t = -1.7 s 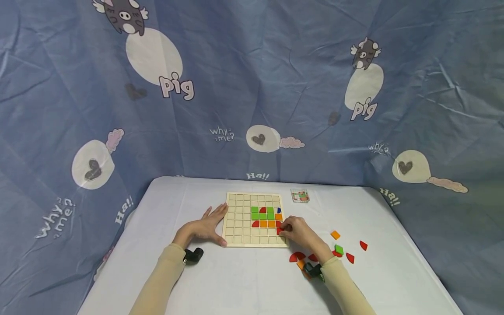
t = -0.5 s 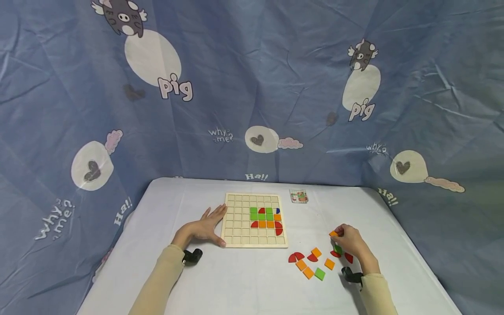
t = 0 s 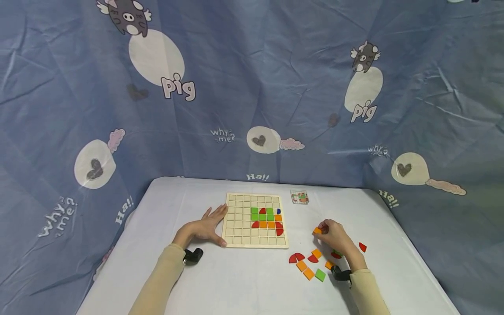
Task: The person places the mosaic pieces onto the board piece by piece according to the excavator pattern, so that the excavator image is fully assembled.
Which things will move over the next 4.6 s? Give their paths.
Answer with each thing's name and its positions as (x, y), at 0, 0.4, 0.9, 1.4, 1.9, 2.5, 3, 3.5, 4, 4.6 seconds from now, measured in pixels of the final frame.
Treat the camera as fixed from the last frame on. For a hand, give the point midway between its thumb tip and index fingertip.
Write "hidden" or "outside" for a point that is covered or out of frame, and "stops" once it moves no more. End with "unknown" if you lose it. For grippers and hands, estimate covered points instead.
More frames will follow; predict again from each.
orange square tile: (317, 231) (283, 229) (272, 231) stops
right hand: (311, 233) (278, 231) (267, 231) (266, 233) (272, 227) (275, 234) (275, 233) (288, 232) (312, 254) (306, 254)

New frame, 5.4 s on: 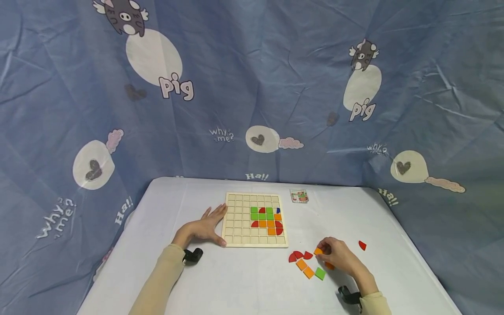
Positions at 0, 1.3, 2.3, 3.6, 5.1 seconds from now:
orange square tile: (318, 251) (262, 231) stops
red quarter-circle tile: (362, 246) (362, 246) (362, 246) (360, 242) (254, 230)
right hand: (312, 253) (256, 232) (265, 229) (354, 244) (249, 233)

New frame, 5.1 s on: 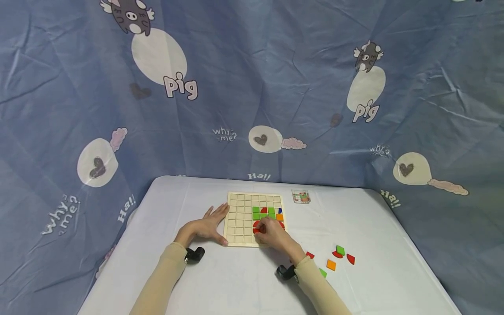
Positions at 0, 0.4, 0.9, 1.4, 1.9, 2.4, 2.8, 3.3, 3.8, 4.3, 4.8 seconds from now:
right hand: (251, 233) (251, 231) (253, 227) (274, 208) (272, 210) (273, 211) (276, 211) (308, 231) (311, 256) (302, 253) (297, 254)

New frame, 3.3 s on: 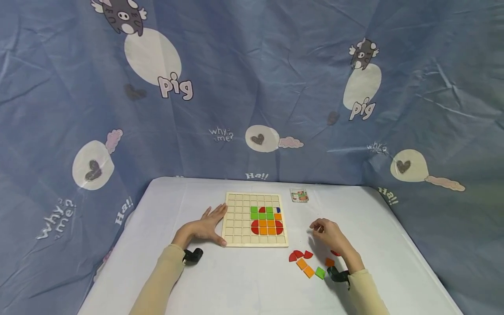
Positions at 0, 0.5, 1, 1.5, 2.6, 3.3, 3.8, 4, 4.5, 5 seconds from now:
red quarter-circle tile: (298, 254) (298, 254) (298, 254) (298, 254) (294, 255) (305, 243) stops
right hand: (306, 230) (309, 255) (301, 251) (295, 253) (285, 256) (299, 240) (301, 237) (299, 241) (301, 238) (301, 234)

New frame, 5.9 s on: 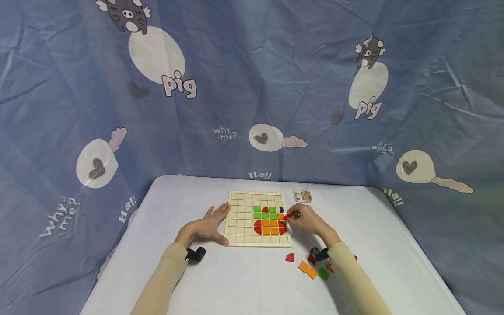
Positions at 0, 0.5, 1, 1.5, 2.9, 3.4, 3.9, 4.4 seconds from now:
red quarter-circle tile: (287, 216) (261, 204) stops
right hand: (283, 219) (257, 204) (253, 204) (252, 203) (306, 257) (305, 269) (321, 272) (325, 280)

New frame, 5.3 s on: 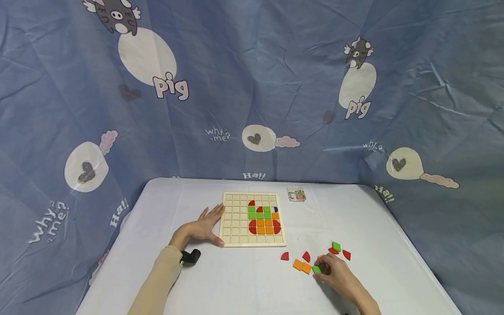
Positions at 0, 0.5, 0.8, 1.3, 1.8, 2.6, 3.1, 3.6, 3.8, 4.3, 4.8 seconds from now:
orange square tile: (306, 268) (306, 268) (306, 268) (306, 268) (305, 267) (297, 235) (267, 209) (261, 202) stops
right hand: (309, 272) (311, 267) (311, 264) (304, 264) (298, 269) (291, 237) (263, 210) (254, 203) stops

